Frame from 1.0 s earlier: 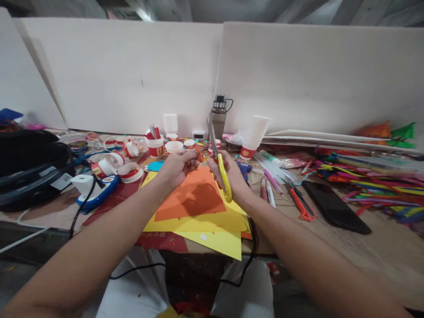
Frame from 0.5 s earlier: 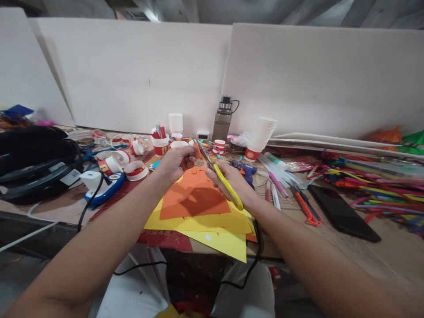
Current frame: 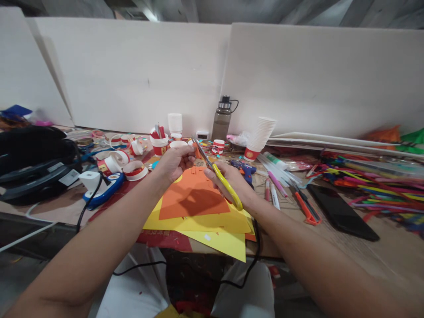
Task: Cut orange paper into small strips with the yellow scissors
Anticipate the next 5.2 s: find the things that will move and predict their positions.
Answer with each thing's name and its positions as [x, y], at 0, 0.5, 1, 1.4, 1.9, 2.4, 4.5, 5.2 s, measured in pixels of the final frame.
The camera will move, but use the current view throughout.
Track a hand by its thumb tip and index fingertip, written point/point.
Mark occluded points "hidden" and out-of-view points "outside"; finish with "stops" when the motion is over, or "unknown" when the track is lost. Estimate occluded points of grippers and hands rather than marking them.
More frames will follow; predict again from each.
yellow-handled scissors: [216, 170] [217, 170] [226, 160] [225, 159] [218, 162] [226, 158] [215, 170] [206, 195]
small orange paper strip: [191, 143] [191, 143] [208, 167] [209, 171] [211, 170] [203, 166] [198, 153] [188, 143]
left hand: [195, 149]/[194, 148] [196, 148]/[193, 149] [209, 168]/[210, 169] [212, 171]/[214, 171] [210, 173]/[208, 175] [206, 162]/[204, 163] [199, 151]/[196, 152] [192, 145]/[188, 146]
right hand: [203, 171]/[211, 178] [204, 170]/[208, 176] [214, 159]/[218, 152] [215, 165]/[217, 153] [215, 175]/[209, 160] [211, 163]/[214, 159] [205, 168]/[210, 177] [214, 202]/[206, 199]

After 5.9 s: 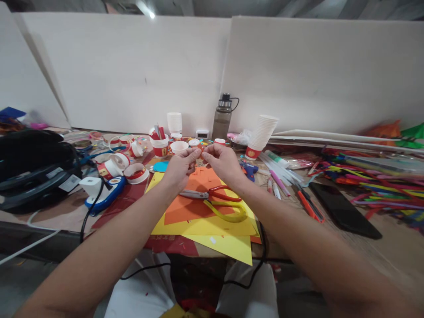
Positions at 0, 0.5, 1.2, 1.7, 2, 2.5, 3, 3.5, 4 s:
small orange paper strip: [201, 150] [171, 139] [190, 150] [197, 159] [205, 168] [205, 162] [207, 162] [208, 162] [190, 147]
small orange paper strip: hidden hidden hidden [214, 167] [212, 170] [215, 155] [210, 160] stops
left hand: [203, 150]/[198, 153] [172, 138]/[168, 140] [190, 148]/[187, 149] [201, 159]/[199, 162] [207, 170]/[208, 168] [206, 163]/[204, 168] [210, 162]/[208, 167] [210, 162]/[208, 163] [189, 148]/[189, 150]
right hand: [202, 153]/[203, 157] [183, 140]/[184, 142] [211, 175]/[210, 169] [214, 177]/[212, 171] [213, 174]/[211, 171] [210, 157]/[213, 153] [209, 158]/[208, 163] [210, 156]/[210, 161] [213, 157]/[212, 158]

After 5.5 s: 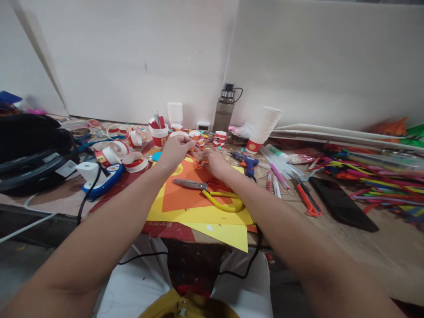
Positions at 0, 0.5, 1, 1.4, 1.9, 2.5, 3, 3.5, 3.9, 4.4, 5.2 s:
left hand: [197, 142]/[195, 146] [195, 146]/[193, 150] [197, 154]/[198, 156] [202, 155]/[200, 158] [208, 155]/[206, 157] [209, 153]/[208, 158] [209, 152]/[207, 157] [203, 149]/[195, 154] [203, 155]/[198, 160] [206, 160]/[201, 165] [195, 154]/[193, 158]
right hand: [204, 162]/[200, 165] [204, 158]/[197, 157] [209, 153]/[204, 155] [209, 153]/[206, 151] [210, 147]/[210, 147] [208, 148]/[208, 152] [209, 147]/[208, 152] [210, 150]/[210, 153] [208, 153]/[208, 156] [205, 157]/[205, 162] [207, 166]/[205, 167]

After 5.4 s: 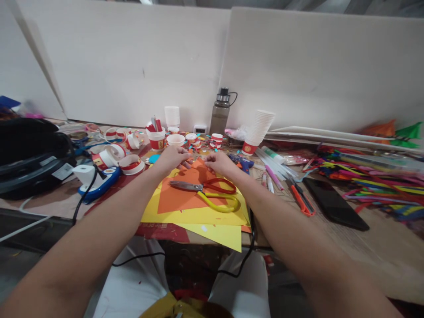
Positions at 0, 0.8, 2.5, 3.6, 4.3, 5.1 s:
left hand: [193, 156]/[191, 159] [186, 142]/[183, 144] [182, 136]/[181, 139] [191, 146]/[188, 150] [203, 155]/[201, 159] [204, 156]/[202, 160]
right hand: [206, 164]/[203, 165] [193, 166]/[193, 169] unknown

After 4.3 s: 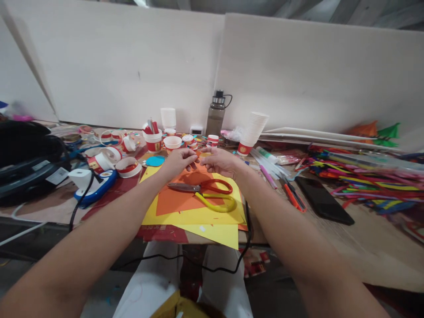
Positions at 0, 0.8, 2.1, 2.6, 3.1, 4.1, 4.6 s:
right hand: [201, 163]/[199, 152] [204, 155]/[203, 156] [203, 148]/[200, 150] [201, 151]/[201, 150] [202, 152]/[206, 153] [200, 151]/[202, 150] [201, 149]/[203, 149]

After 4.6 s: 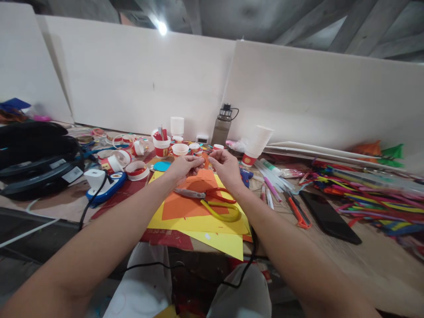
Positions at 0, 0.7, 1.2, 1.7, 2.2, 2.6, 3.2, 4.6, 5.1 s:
yellow-handled scissors: [207, 199] [207, 199] [207, 198] [207, 199] [219, 166] [217, 175] stops
small orange paper piece: [205, 160] [206, 160] [188, 144] [178, 137] [185, 139] [193, 143] [197, 147] stops
left hand: [206, 160]/[203, 164] [209, 164]/[205, 165] [193, 147]/[188, 149] [181, 140]/[180, 140] [188, 141]/[186, 144] [196, 146]/[195, 148] [199, 150]/[199, 150] [201, 150]/[200, 150] [202, 152]/[202, 152]
right hand: [208, 158]/[211, 157] [210, 156]/[210, 156] [215, 207]/[210, 199] [217, 208]/[206, 191] [215, 181]/[210, 162] [207, 180]/[209, 179] [208, 176]/[213, 180] [209, 176]/[213, 183] [207, 177]/[212, 184]

